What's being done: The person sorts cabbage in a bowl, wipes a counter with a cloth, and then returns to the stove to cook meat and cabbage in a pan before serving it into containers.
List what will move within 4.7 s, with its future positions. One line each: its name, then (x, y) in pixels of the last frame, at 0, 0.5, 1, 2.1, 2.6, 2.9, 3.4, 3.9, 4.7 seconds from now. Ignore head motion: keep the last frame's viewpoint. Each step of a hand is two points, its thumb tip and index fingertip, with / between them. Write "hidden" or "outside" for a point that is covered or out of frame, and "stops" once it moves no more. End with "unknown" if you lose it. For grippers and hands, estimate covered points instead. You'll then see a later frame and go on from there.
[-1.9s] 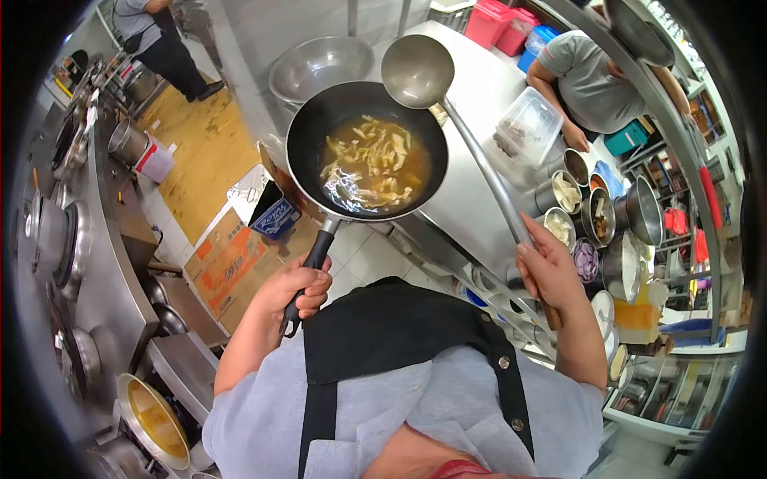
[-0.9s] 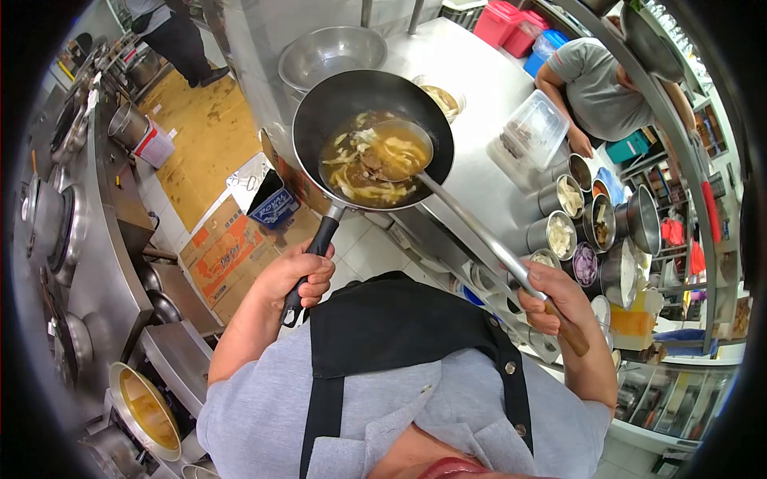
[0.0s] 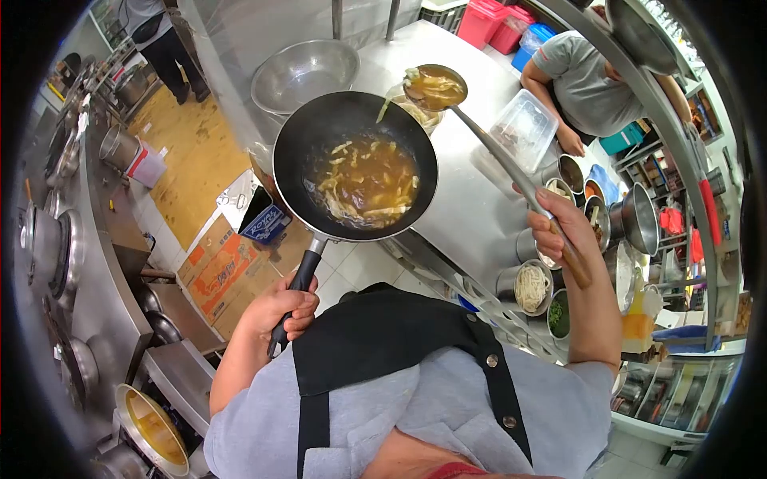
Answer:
black frying pan with red exterior: (355, 166) (360, 167) (362, 162) (376, 166) (361, 157) (355, 155) (353, 158) (342, 166) (357, 171)
long steel ladle with wooden grip: (496, 150) (489, 163) (480, 150) (486, 153) (471, 213) (469, 219) (449, 261) (433, 251) (468, 241)
right hand: (542, 193)/(520, 188) (516, 195)/(505, 188) (509, 230)/(515, 196) (512, 250)/(521, 215) (525, 307)/(530, 270) (523, 308)/(526, 271) (520, 326)/(499, 310) (515, 306)/(485, 297) (537, 302)/(508, 291)

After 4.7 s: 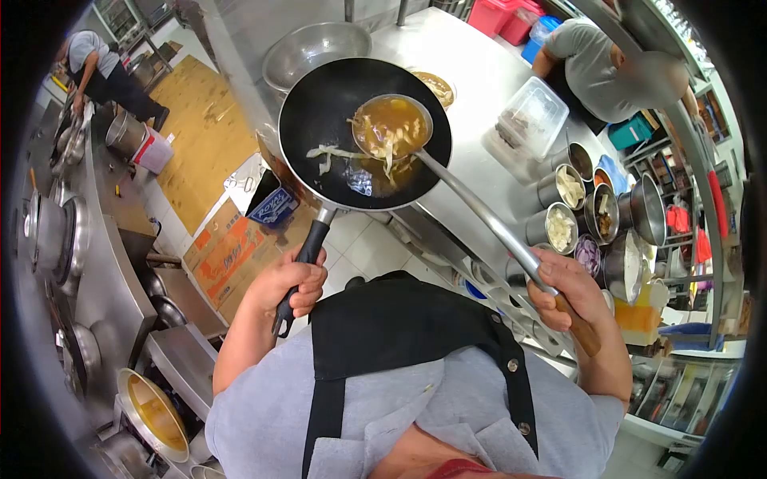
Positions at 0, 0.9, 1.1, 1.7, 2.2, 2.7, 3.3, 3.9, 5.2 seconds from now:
black frying pan with red exterior: (366, 134) (451, 119) (472, 97) (451, 84) (436, 91) (465, 93) (459, 89) (461, 86) (444, 84)
long steel ladle with wooden grip: (475, 204) (552, 217) (574, 193) (592, 173) (577, 205) (557, 212) (549, 201) (533, 165) (568, 183)
left hand: (319, 271)/(317, 262) (373, 246)/(375, 240) (401, 210)/(401, 206) (390, 184)/(390, 182) (373, 201)/(372, 195) (399, 194)/(399, 189) (391, 187)/(391, 182) (397, 187)/(394, 183) (383, 191)/(383, 187)
right hand: (544, 266)/(515, 257) (606, 278)/(575, 266) (626, 248)/(598, 241) (640, 228)/(613, 218) (610, 249)/(590, 241) (573, 249)/(559, 243) (552, 263)/(564, 236) (550, 255)/(564, 221) (616, 250)/(588, 235)

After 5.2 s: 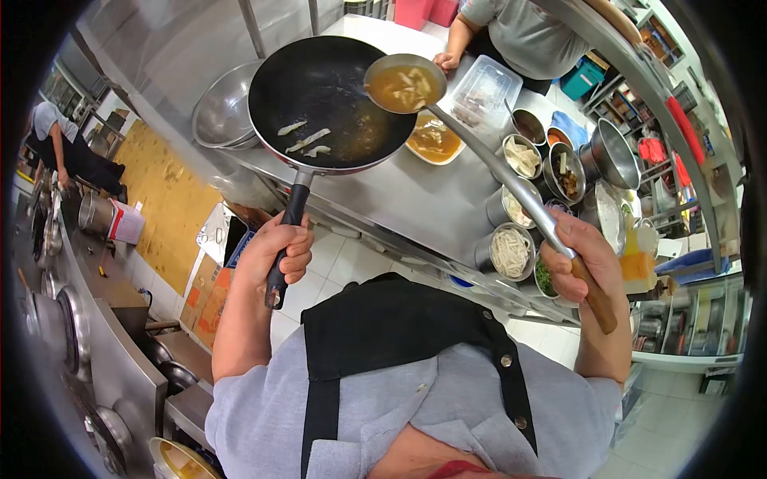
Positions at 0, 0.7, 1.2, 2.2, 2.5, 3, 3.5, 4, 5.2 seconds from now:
black frying pan with red exterior: (333, 104) (329, 94) (311, 80) (278, 68) (264, 66) (262, 61) (284, 53) (287, 44) (231, 83)
long steel ladle with wooden grip: (491, 164) (508, 186) (511, 186) (476, 152) (428, 137) (407, 117) (350, 96) (405, 119) (369, 114)
left hand: (302, 229)/(303, 225) (290, 226)/(291, 222) (272, 212)/(277, 208) (247, 189)/(250, 185) (246, 175)/(245, 173) (250, 169)/(246, 169) (265, 167)/(260, 162) (270, 159)/(264, 153) (241, 232)/(240, 221)
right hand: (566, 223)/(531, 213) (541, 226)/(524, 219) (533, 228)/(520, 218) (516, 191)/(497, 186) (455, 183)/(447, 170) (435, 198)/(445, 164) (417, 164)/(408, 128) (478, 169)/(457, 142) (472, 218)/(467, 172)

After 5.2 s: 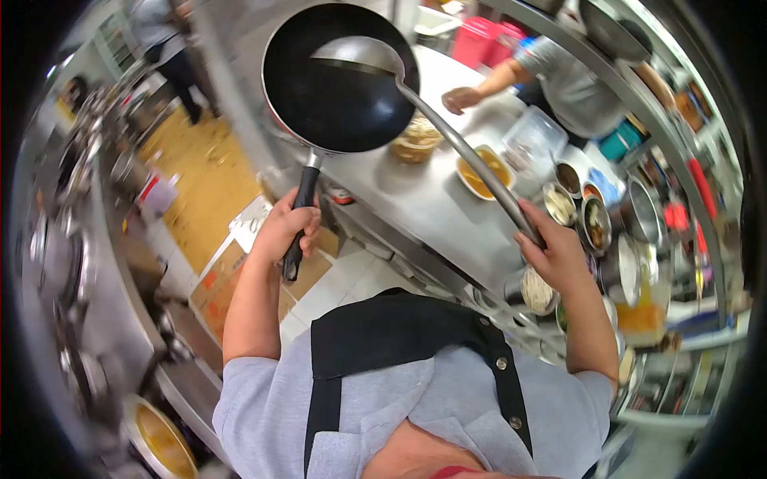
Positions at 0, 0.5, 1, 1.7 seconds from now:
black frying pan with red exterior: (340, 79) (275, 430) outside outside
long steel ladle with wooden grip: (453, 139) (307, 378) outside outside
left hand: (317, 212)/(316, 204) (361, 476)/(354, 470) outside outside
right hand: (521, 242)/(524, 202) (435, 368)/(398, 348) outside outside

